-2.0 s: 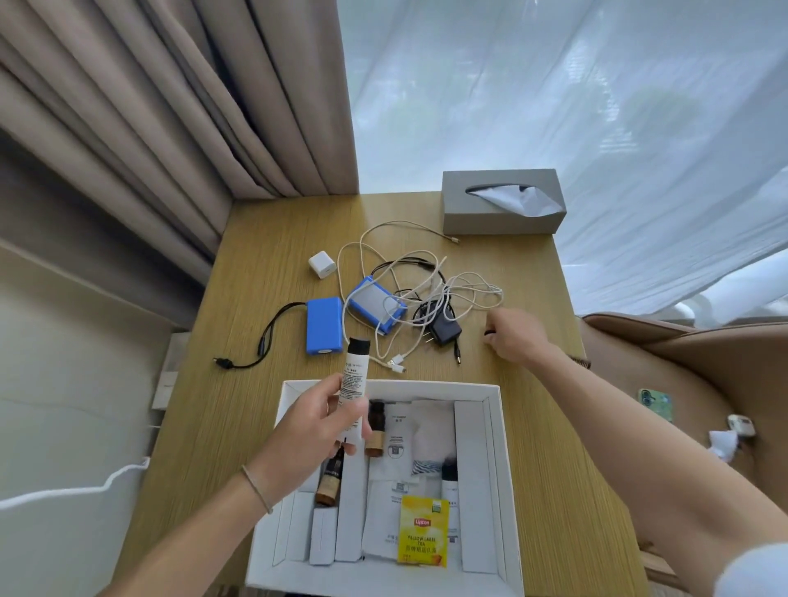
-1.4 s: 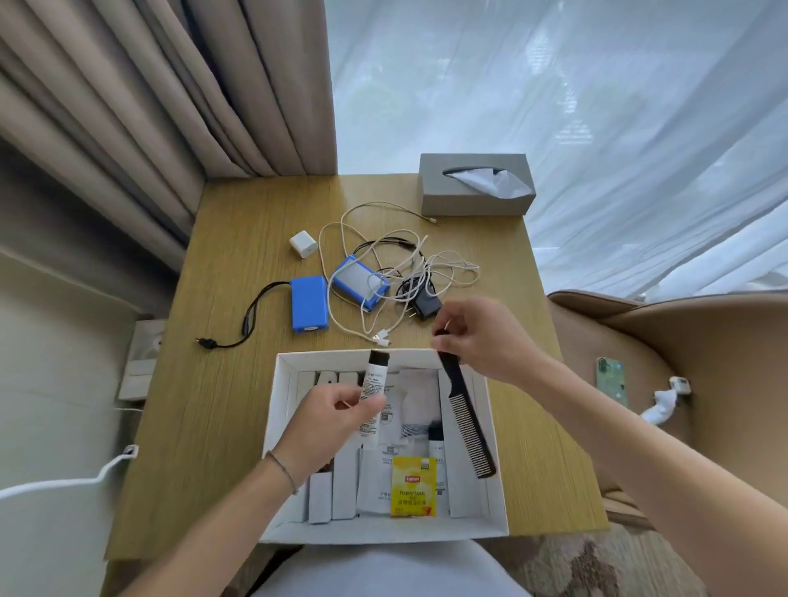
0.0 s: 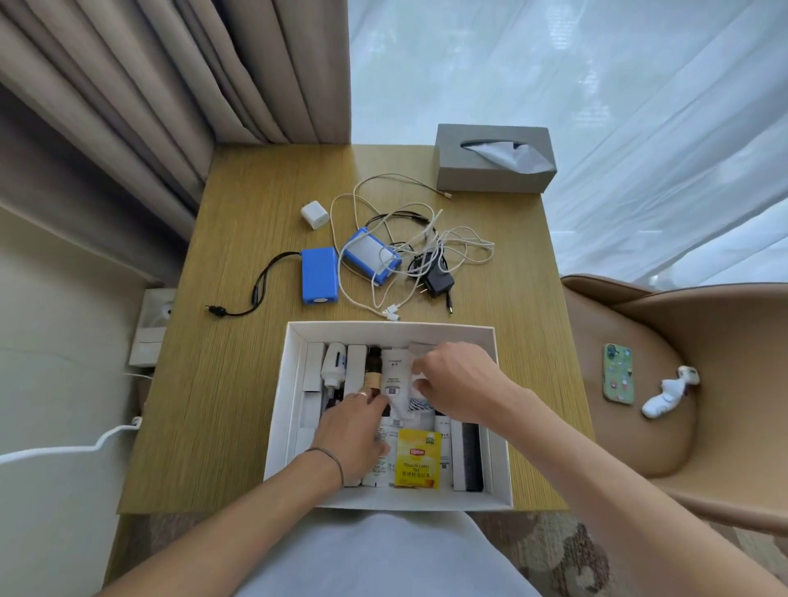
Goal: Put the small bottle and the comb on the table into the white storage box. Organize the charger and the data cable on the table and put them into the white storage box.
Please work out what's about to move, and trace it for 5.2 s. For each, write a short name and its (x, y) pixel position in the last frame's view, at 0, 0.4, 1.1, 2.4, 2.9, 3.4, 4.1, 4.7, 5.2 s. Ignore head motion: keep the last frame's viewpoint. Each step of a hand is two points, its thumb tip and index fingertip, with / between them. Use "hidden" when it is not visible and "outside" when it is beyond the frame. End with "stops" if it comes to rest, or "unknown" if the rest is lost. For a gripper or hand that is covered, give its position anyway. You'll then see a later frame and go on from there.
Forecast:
white cube charger: (315, 214) (315, 214) (315, 214) (308, 191) (324, 225) (390, 361) (386, 370) (383, 377) (383, 377)
white data cable: (406, 255) (406, 255) (406, 255) (415, 257) (403, 237) (396, 224) (397, 225) (308, 123) (250, 102)
left hand: (388, 439)/(390, 396) (372, 365)/(382, 355) (304, 229)/(315, 217) (318, 196)/(312, 189) (333, 223)/(330, 226) (403, 370)/(391, 343) (421, 363)/(427, 348) (397, 129)/(413, 106) outside
right hand: (415, 373)/(425, 376) (405, 290)/(391, 296) (423, 227)/(414, 230) (432, 214)/(441, 219) (407, 178)/(412, 194) (417, 213)/(405, 185) (433, 207)/(430, 182) outside (283, 232)/(282, 236)

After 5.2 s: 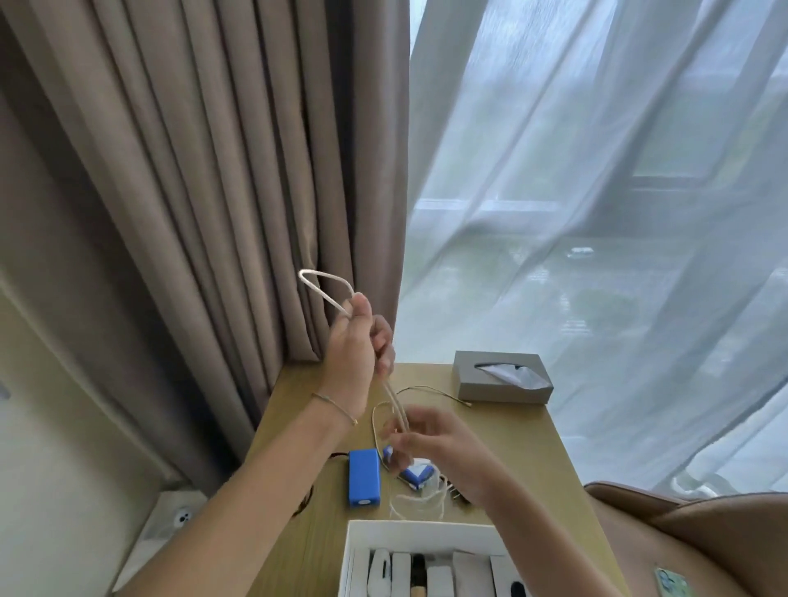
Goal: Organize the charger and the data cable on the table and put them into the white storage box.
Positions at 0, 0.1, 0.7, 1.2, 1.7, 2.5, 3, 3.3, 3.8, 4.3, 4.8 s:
white data cable: (376, 363) (359, 378) (389, 416) (347, 365) (381, 426) (413, 576) outside outside outside outside outside
long white data cable: (428, 499) (428, 499) (428, 499) (428, 499) (428, 499) (428, 499) (428, 499) (428, 499) (428, 499) (428, 499) (448, 505)
left hand: (363, 293)/(371, 320) (345, 297)/(348, 324) (420, 440)/(385, 467) (339, 354)/(371, 362) (388, 414)/(407, 426) outside/(433, 581) outside/(435, 589) outside/(457, 585) outside/(450, 570) (434, 499)/(434, 492) (438, 499)/(434, 510)
right hand: (389, 439)/(384, 441) (397, 455)/(393, 462) (401, 389)/(409, 388) (410, 429)/(402, 451) (389, 468)/(386, 504) outside outside outside/(486, 591) (501, 592)/(485, 582) (485, 512)/(472, 510) (497, 503)/(484, 501)

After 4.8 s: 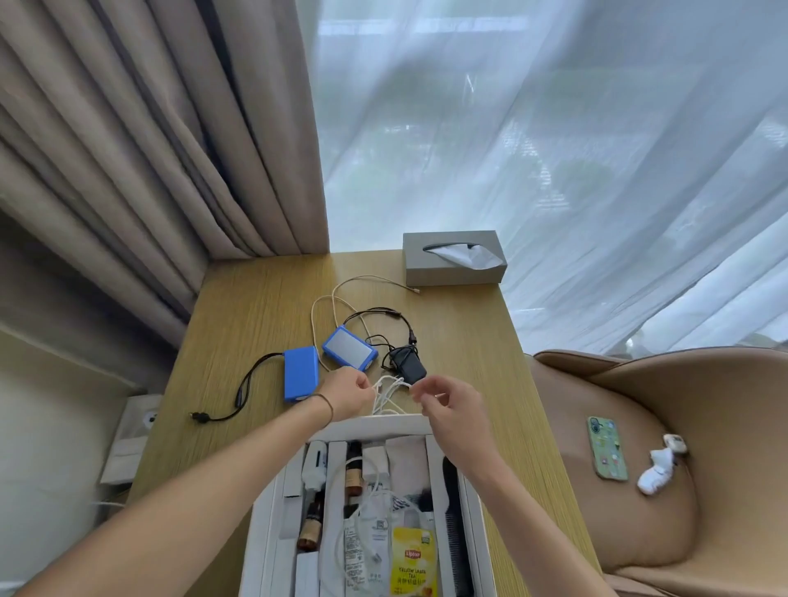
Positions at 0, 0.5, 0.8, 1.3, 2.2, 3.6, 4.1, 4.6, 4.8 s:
long white data cable: (387, 393) (359, 373) (326, 302) (243, 319) (275, 343) (230, 357) (292, 397) (313, 385) (305, 375)
left hand: (371, 391)/(366, 402) (361, 308)/(361, 339) (296, 234)/(335, 249) (153, 208)/(183, 217) (232, 287)/(276, 322) (168, 293)/(218, 322) (253, 376)/(272, 380) (334, 392)/(328, 372) (312, 376)/(322, 391)
right hand: (423, 395)/(406, 395) (383, 350)/(379, 318) (303, 314)/(321, 256) (310, 347)/(317, 377) (274, 374)/(276, 409) (272, 434)/(275, 471) (322, 401)/(310, 394) (299, 358)/(266, 350) (307, 347)/(289, 320)

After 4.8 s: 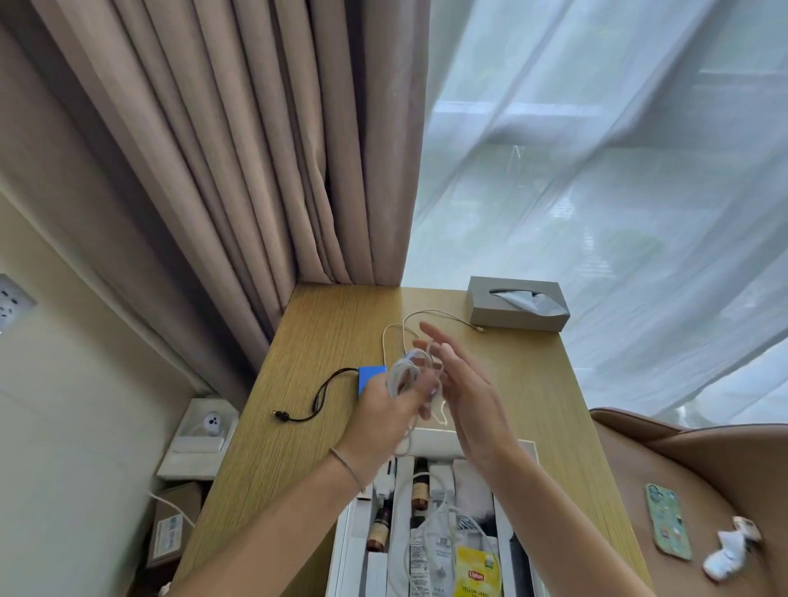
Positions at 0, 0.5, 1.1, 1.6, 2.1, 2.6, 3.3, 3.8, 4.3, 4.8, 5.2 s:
long white data cable: (415, 375) (304, 342) (400, 379) (369, 409) (420, 500) (473, 536) (481, 566) stops
black power adapter with cord: (428, 423) (428, 423) (428, 423) (428, 423) (428, 423) (428, 423) (428, 423) (428, 423) (430, 431) (437, 395) (434, 353)
left hand: (434, 372)/(436, 388) (320, 306)/(304, 332) (427, 369)/(430, 394) (381, 378)/(381, 393) (432, 466)/(434, 478) (493, 548)/(467, 505) (447, 456)/(454, 457) (415, 397)/(423, 397) (425, 438)/(422, 415) (434, 402)/(425, 395) (433, 358)/(429, 360)
right hand: (437, 346)/(419, 325) (448, 409)/(447, 429) (431, 359)/(431, 379) (426, 454)/(424, 488) (496, 481)/(487, 475) (507, 490)/(499, 500) (482, 439)/(471, 429) (471, 384)/(462, 385) (465, 392)/(457, 393) (477, 384)/(466, 383) (458, 371)/(449, 360)

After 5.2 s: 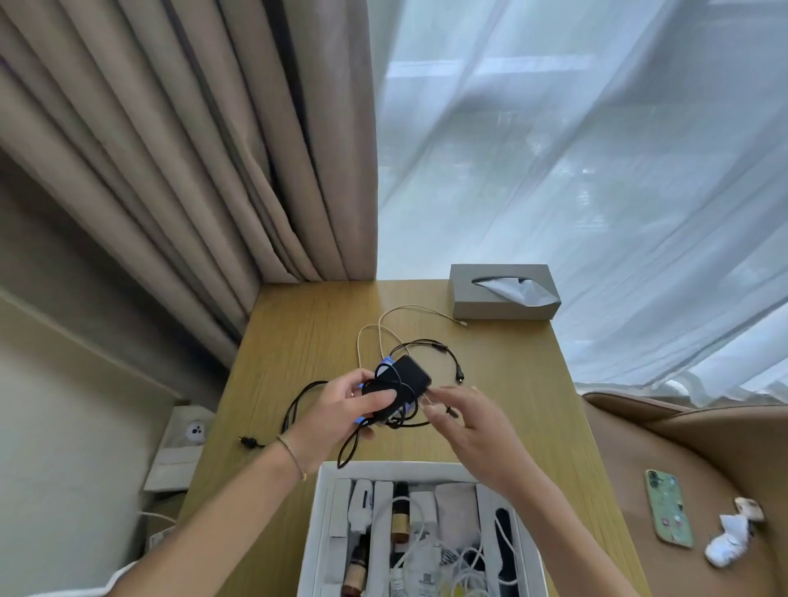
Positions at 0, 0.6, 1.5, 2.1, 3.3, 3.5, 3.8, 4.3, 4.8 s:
black power adapter with cord: (398, 384) (346, 420) (383, 493) (374, 514) outside outside outside stops
left hand: (395, 395)/(393, 391) (342, 424)/(345, 420) (358, 506)/(358, 475) (364, 512)/(362, 490) (308, 528)/(313, 501) (309, 527)/(315, 502) (310, 528)/(314, 503) (317, 467)/(330, 447) (381, 399)/(385, 381)
right hand: (426, 405)/(418, 388) (429, 449)/(434, 480) (401, 476)/(388, 508) (400, 527)/(407, 548) (435, 595)/(431, 590) (442, 588)/(436, 591) (454, 578)/(440, 569) (436, 467)/(423, 472) (432, 385)/(421, 379)

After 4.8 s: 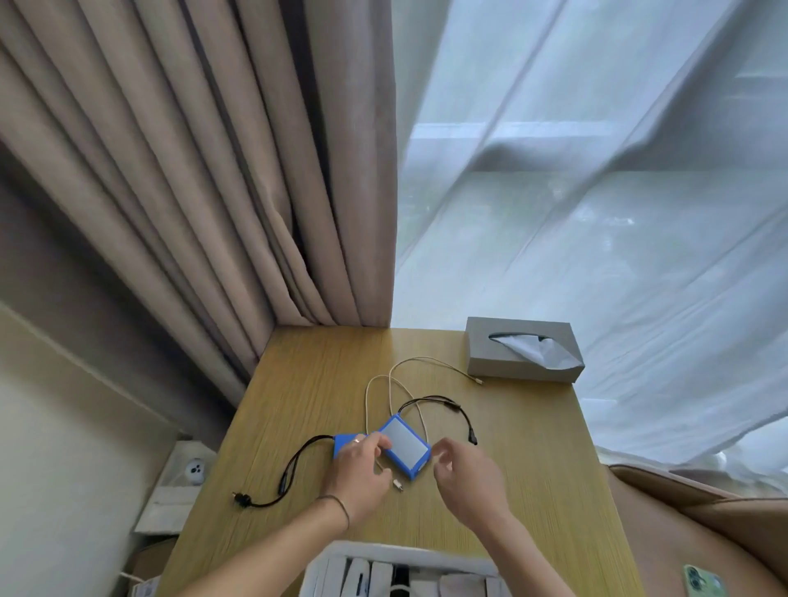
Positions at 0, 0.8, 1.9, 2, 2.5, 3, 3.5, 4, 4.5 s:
blue battery pack with grey label: (404, 446) (417, 440) (380, 556) (378, 590) outside outside outside outside outside
left hand: (385, 467)/(390, 446) (429, 467)/(416, 418) outside/(400, 475) outside/(404, 512) outside (414, 592)/outside outside outside outside
right hand: (441, 456)/(429, 447) (463, 437)/(452, 434) (390, 510)/(422, 552) (388, 542)/(417, 588) outside outside outside outside outside

